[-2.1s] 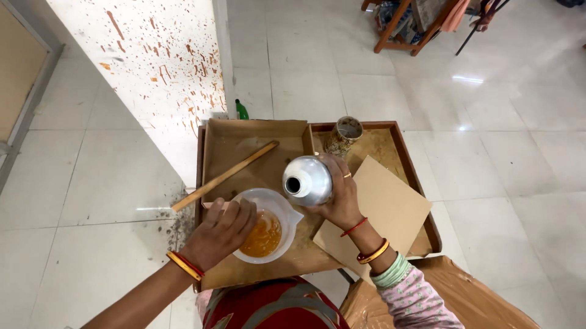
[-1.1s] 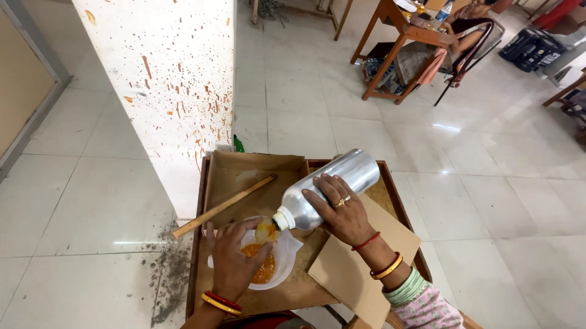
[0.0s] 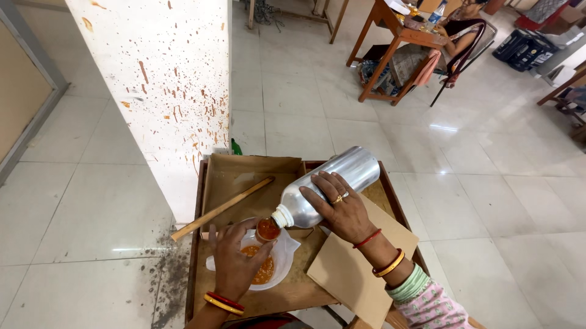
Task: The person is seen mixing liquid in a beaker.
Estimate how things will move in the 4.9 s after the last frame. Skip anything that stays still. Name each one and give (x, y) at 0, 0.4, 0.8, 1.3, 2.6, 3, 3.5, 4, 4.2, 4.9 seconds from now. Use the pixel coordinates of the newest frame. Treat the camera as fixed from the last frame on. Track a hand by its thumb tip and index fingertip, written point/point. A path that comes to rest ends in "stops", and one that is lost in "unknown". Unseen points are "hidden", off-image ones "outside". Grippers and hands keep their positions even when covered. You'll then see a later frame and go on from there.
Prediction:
aluminium bottle: (329, 187) (327, 192) (310, 213) (318, 201) (325, 194) (322, 201) (351, 198) (391, 174) (389, 163) (370, 160)
small clear measuring cup: (267, 229) (267, 230) (263, 233) (259, 237) (264, 233) (261, 236) (250, 223) (278, 210) (294, 194) hidden
left hand: (272, 244)/(260, 222) (274, 246)/(260, 223) (237, 248)/(250, 231) (264, 251)/(254, 227) (269, 249)/(258, 228) (267, 251)/(255, 229) (246, 240)/(262, 222) (285, 219)/(280, 202) (300, 201)/(296, 187) (282, 204)/(283, 188)
right hand: (314, 212)/(302, 187) (314, 217)/(306, 188) (299, 237)/(316, 193) (305, 226)/(299, 196) (310, 218)/(298, 193) (308, 230)/(302, 196) (336, 217)/(362, 181) (375, 183)/(406, 165) (374, 169)/(405, 156) (360, 168)/(382, 154)

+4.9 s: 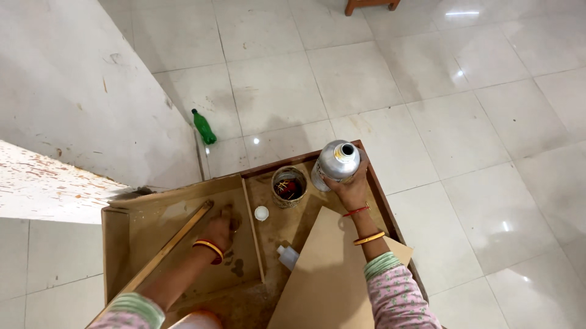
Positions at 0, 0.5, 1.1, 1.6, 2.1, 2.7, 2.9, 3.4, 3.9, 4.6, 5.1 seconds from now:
white bottle cap: (262, 213) (257, 199) (250, 181) (333, 157) (344, 151) (350, 155) stops
large cardboard sheet: (330, 279) (330, 279) (330, 279) (330, 279) (330, 279) (330, 279) (330, 279) (367, 290) (259, 300) (190, 301) (260, 300)
left hand: (233, 232)/(231, 209) (260, 211)/(259, 208) (255, 186)/(252, 165) (335, 169)/(334, 144) (348, 161)/(342, 143) (345, 165)/(363, 148) (321, 197)/(331, 163) (374, 301)/(374, 269) outside outside outside
right hand: (322, 178)/(353, 149) (323, 177)/(353, 149) (322, 180)/(348, 150) (321, 176)/(352, 150) (324, 179)/(355, 150) (323, 180)/(358, 150) (333, 201)/(367, 172) (454, 284)/(463, 267) outside outside (568, 297)/(525, 297)

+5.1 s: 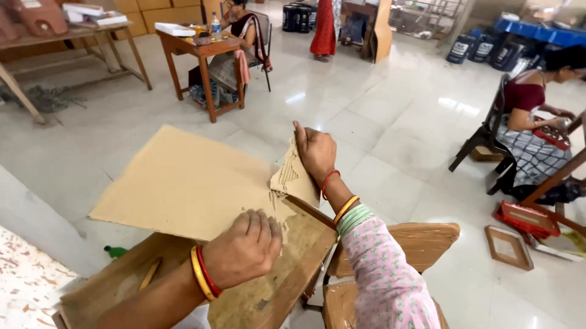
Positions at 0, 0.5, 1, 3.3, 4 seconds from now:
large cardboard sheet: (192, 187) (112, 222) (155, 300) (285, 196) (322, 214)
torn corrugated cardboard scrap: (296, 176) (312, 226) (310, 275) stops
torn cardboard piece: hidden hidden hidden outside (313, 308)
left hand: (275, 240)/(270, 216) (33, 223)/(33, 219) (68, 316)/(69, 313) (238, 281)/(240, 270) (291, 268)/(294, 267)
right hand: (296, 123)/(304, 141) (322, 182)/(326, 195) (214, 205)/(210, 177) (332, 173)/(326, 184) (370, 187)/(363, 191)

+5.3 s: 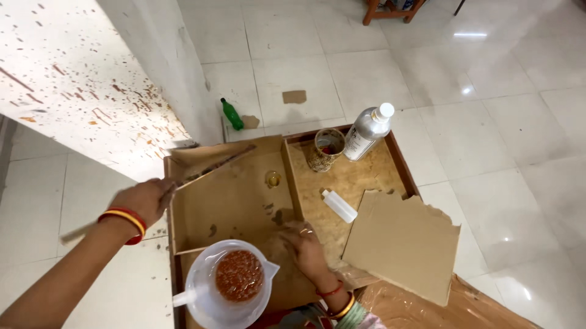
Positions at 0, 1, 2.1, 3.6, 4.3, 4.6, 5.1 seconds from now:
wooden stirring stick: (160, 192) (190, 293) (254, 300) (244, 299) (235, 303) (237, 286) (244, 306)
translucent plastic beaker: (229, 283) (229, 278) (257, 275) (256, 275) (256, 276) (257, 267) (253, 275)
left hand: (166, 196)/(170, 186) (166, 317)/(174, 295) (267, 310)/(258, 321) (265, 297)/(263, 303) (259, 302)/(252, 314) (261, 300)/(248, 316) (262, 308)/(255, 316)
right hand: (287, 243)/(282, 233) (188, 323)/(188, 320) (286, 308)/(281, 318) (286, 306)/(279, 310) (282, 306)/(278, 311) (283, 304)/(275, 304) (284, 304)/(277, 306)

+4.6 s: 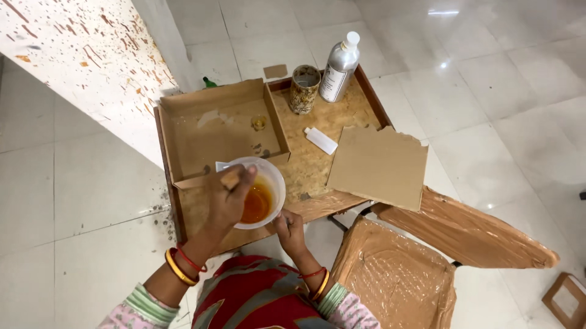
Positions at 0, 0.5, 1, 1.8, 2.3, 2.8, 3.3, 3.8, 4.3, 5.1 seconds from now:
wooden stirring stick: (234, 183) (242, 201) (229, 187) (237, 200) (236, 186) (235, 208) (231, 200) (236, 173) (246, 192) (238, 174)
translucent plastic beaker: (252, 192) (249, 197) (254, 191) (253, 198) (254, 193) (254, 205) (252, 197) (252, 190) stops
left hand: (255, 175)/(246, 195) (256, 181)/(252, 196) (249, 167)/(245, 187) (251, 178)/(249, 192) (256, 174)/(253, 190) (245, 184)/(244, 204) (250, 174)/(245, 194) (256, 173)/(250, 190) stops

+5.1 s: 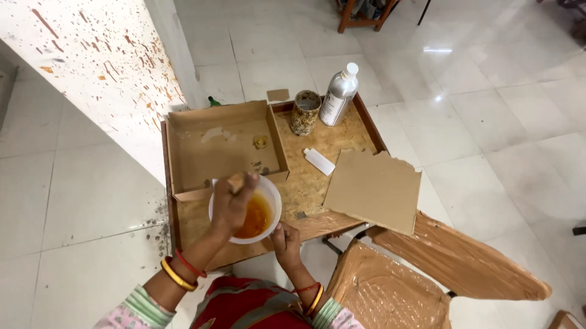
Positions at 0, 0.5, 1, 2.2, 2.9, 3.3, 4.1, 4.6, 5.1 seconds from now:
wooden stirring stick: (237, 189) (241, 203) (228, 199) (234, 202) (237, 216) (234, 208) (226, 203) (231, 201) (250, 191)
left hand: (257, 186)/(247, 203) (253, 186)/(253, 196) (249, 180)/(244, 201) (246, 183)/(239, 205) (243, 189)/(243, 207) (246, 189)/(240, 208) (246, 185)/(244, 203) (245, 190)/(243, 206) (263, 182)/(257, 199)

